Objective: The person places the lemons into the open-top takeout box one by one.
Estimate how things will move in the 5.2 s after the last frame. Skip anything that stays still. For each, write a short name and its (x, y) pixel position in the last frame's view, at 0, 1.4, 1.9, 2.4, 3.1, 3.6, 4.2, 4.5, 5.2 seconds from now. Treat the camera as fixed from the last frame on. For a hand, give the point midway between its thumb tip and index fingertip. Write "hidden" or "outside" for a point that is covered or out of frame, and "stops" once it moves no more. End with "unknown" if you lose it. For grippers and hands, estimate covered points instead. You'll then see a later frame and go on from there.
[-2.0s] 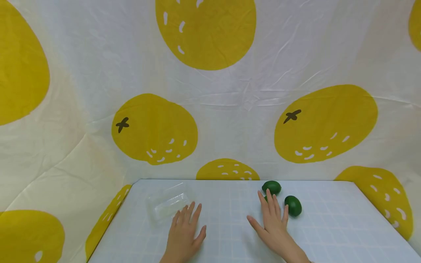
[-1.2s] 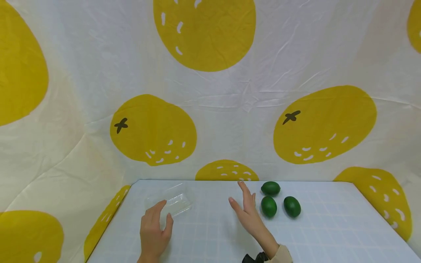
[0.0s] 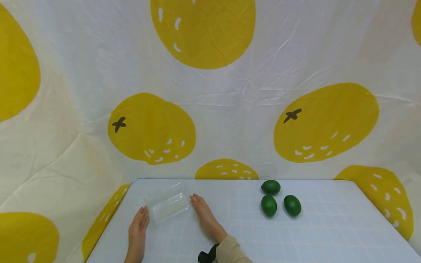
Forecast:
clear plastic takeout box: (168, 202) (178, 208) (191, 211) (205, 219) (219, 224) (223, 223) (228, 217) (231, 216) (232, 215)
left hand: (137, 212) (152, 214) (164, 217) (181, 225) (192, 234) (195, 236) (205, 239) (211, 242) (214, 243)
right hand: (193, 199) (201, 210) (214, 215) (233, 219) (247, 217) (248, 209) (247, 199) (247, 197) (245, 194)

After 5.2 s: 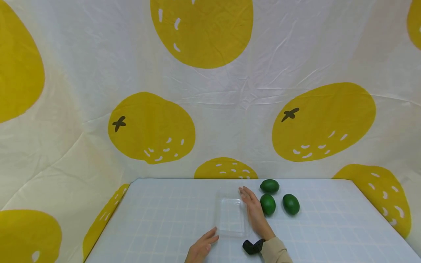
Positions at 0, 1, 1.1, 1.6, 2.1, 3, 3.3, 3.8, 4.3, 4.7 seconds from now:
left hand: (213, 241) (212, 240) (211, 238) (211, 237) (213, 222) (222, 224) stops
right hand: (243, 193) (249, 204) (249, 207) (260, 217) (273, 197) (265, 200) (264, 203) (262, 205) stops

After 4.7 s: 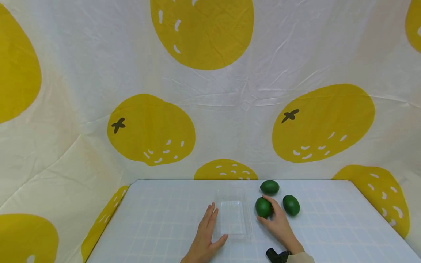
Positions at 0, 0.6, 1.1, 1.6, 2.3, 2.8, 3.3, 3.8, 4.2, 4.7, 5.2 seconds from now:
green lemon: (264, 207) (264, 207) (258, 198) (238, 196) (227, 204) (226, 204) (227, 204) (229, 204) stops
right hand: (261, 209) (261, 207) (256, 198) (235, 196) (225, 204) (224, 204) (225, 204) (227, 202) (247, 193) (284, 190) (291, 197)

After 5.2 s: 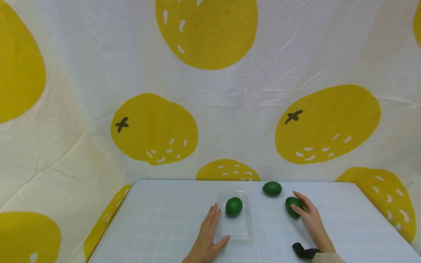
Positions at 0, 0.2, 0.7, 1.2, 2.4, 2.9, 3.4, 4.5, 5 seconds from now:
green lemon: (294, 207) (294, 207) (293, 207) (293, 206) (292, 207) (287, 205) (276, 202) (246, 206) (242, 210)
right hand: (294, 199) (293, 203) (290, 203) (289, 205) (289, 207) (285, 203) (274, 203) (243, 207) (239, 213)

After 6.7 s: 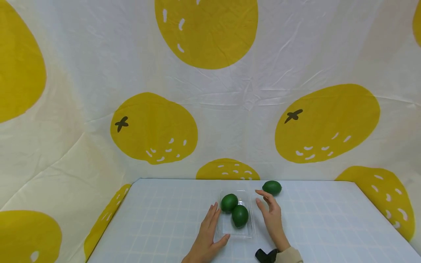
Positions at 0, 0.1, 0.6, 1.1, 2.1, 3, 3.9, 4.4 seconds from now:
green lemon: (272, 188) (272, 188) (272, 188) (271, 187) (274, 191) (265, 192) (232, 210) (228, 220)
right hand: (258, 197) (262, 195) (273, 190) (270, 187) (271, 190) (262, 191) (228, 214) (225, 225)

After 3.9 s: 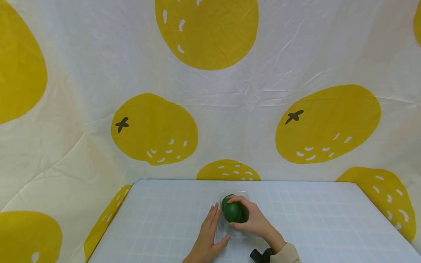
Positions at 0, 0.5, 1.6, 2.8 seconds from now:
green lemon: (232, 211) (229, 222) stops
right hand: (229, 215) (225, 226) stops

